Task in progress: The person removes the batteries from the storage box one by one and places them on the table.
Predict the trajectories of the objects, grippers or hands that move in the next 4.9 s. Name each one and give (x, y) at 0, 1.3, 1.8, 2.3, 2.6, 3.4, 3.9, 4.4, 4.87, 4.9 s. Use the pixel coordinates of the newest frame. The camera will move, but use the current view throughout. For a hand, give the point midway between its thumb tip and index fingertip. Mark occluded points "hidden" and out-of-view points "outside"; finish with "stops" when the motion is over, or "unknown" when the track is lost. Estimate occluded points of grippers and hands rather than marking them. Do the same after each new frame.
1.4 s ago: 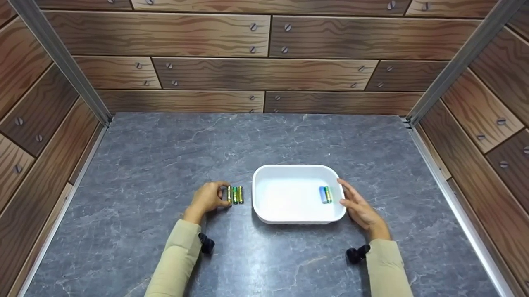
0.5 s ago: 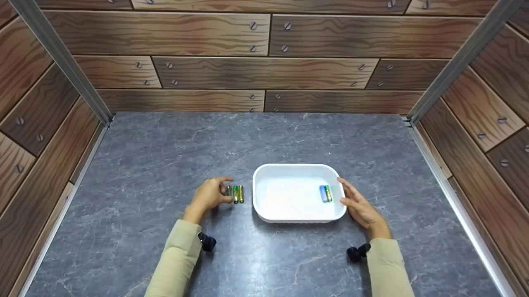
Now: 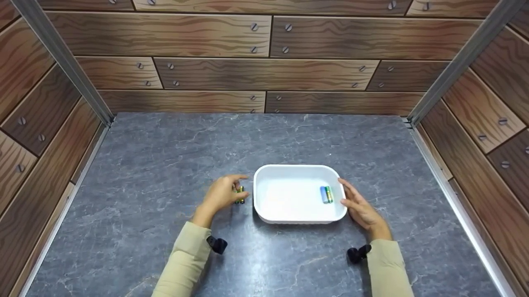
left hand: (258, 188) (310, 198) (320, 200) (324, 198) (326, 196) (326, 199) (326, 201) (327, 197) stops

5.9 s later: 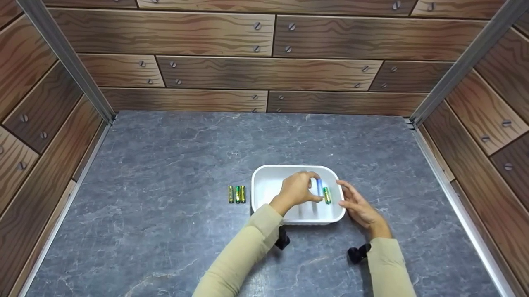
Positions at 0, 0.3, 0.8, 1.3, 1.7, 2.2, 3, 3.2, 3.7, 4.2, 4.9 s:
blue battery: (320, 187) (319, 187) (313, 188) (304, 188) (295, 188) (281, 188) (263, 188) (258, 188) (247, 189) (236, 191) (228, 193)
left hand: (326, 192) (326, 192) (320, 193) (312, 193) (303, 192) (290, 193) (272, 192) (267, 192) (257, 193) (246, 194) (238, 197)

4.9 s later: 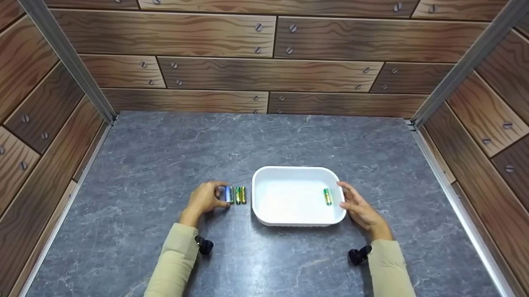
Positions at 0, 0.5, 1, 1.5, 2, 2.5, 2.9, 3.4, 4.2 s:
left hand: (239, 198) (236, 199) (238, 196) (248, 193) (261, 192) (277, 192) (293, 195) (312, 197) (328, 198)

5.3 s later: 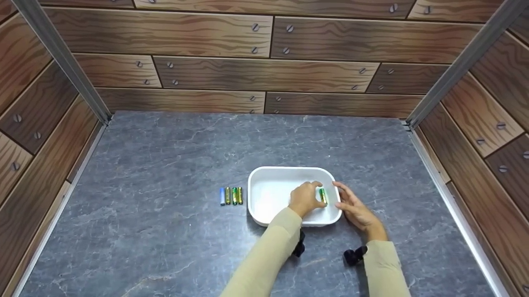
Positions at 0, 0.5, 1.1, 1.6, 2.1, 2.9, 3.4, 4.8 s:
green and gold battery: (323, 196) (323, 196) (323, 197) (323, 194) (321, 191) (312, 189) (302, 191) (265, 189)
left hand: (329, 199) (328, 202) (328, 205) (329, 201) (328, 196) (319, 193) (309, 195) (274, 193)

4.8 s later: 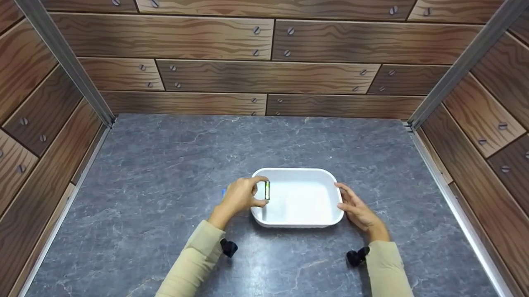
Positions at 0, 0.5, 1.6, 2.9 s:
green and gold battery: (267, 191) (253, 190) (230, 193) (218, 197)
left hand: (276, 194) (263, 194) (240, 196) (228, 201)

